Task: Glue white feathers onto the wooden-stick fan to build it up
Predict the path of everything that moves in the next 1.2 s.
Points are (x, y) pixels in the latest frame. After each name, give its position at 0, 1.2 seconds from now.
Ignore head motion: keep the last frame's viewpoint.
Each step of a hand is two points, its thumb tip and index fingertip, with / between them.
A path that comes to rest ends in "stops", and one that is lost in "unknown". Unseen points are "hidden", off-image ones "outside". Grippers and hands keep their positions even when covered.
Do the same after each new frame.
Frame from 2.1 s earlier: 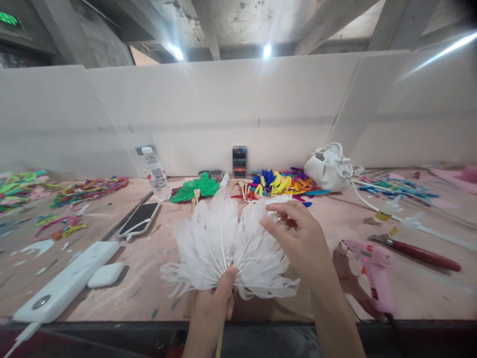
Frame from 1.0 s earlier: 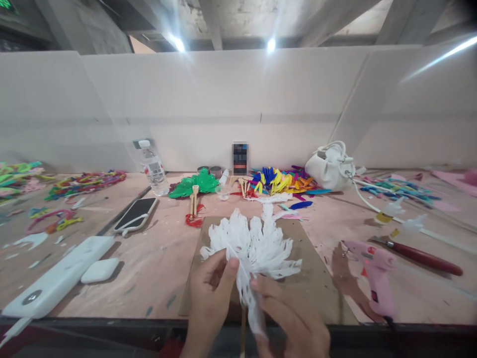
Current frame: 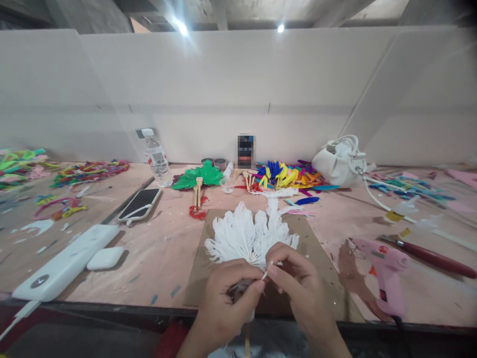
white feather: (244, 292) (249, 318)
left hand: (264, 277)/(272, 291) (266, 298)/(260, 310)
right hand: (267, 264)/(270, 276) (273, 286)/(266, 299)

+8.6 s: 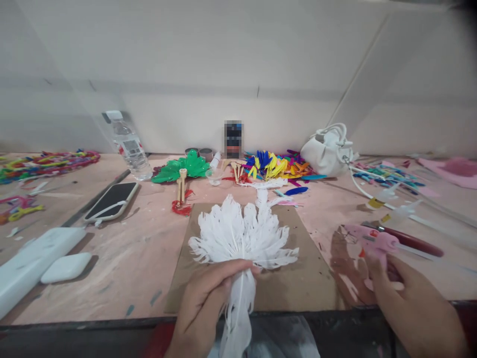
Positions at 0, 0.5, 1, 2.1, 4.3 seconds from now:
white feather fan with wooden handle and red tassel: (241, 239) (241, 239) (240, 241) (238, 234) (233, 246)
white feather: (238, 310) (257, 322) (349, 287) (366, 246) (275, 227)
left hand: (232, 274)/(252, 265) (258, 307)/(270, 283) (247, 277)/(235, 281) (234, 260)/(229, 293) (232, 268)/(223, 302)

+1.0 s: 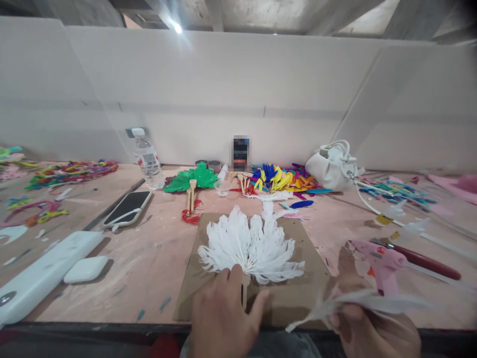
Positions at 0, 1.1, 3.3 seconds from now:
white feather: (358, 302) (371, 260) (282, 238)
left hand: (255, 289)/(242, 292) (243, 268)/(238, 302) (240, 278)/(231, 312)
right hand: (340, 292)/(333, 303) (317, 266)/(324, 259) (290, 233)/(298, 228)

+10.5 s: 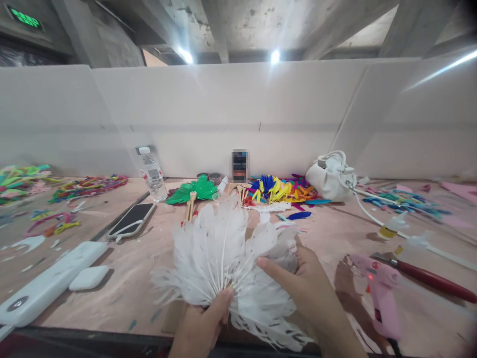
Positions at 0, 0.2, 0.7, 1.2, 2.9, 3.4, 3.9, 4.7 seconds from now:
white feather fan with wooden handle and red tassel: (230, 266) (230, 266) (228, 267) (222, 270) (211, 195) (203, 197) (204, 197) (227, 209)
white feather: hidden hidden hidden hidden hidden (265, 215) (280, 185) (258, 185)
right hand: (260, 257)/(262, 252) (261, 256)/(261, 250) (258, 253)/(261, 238) (248, 275)/(253, 261) unknown

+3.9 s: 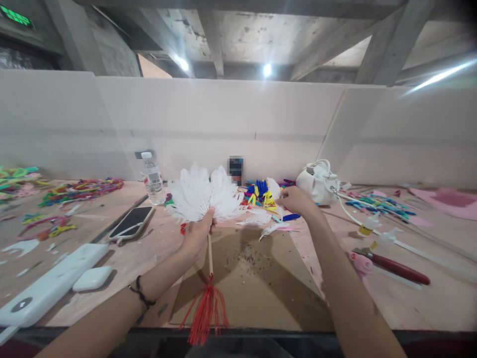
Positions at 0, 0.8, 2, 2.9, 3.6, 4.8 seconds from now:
white feather fan with wooden handle and red tassel: (206, 199) (230, 210) hidden (236, 222) (243, 247) (243, 247)
white feather: (274, 189) (256, 189) (252, 203) (253, 201) (238, 192) (226, 233)
left hand: (214, 208)/(215, 225) (239, 223)/(225, 240) unknown
right hand: (272, 199)/(277, 201) (247, 198)/(251, 196) (253, 197)/(255, 196) (251, 195)/(256, 199) (252, 195)/(250, 198) (230, 217)/(232, 220)

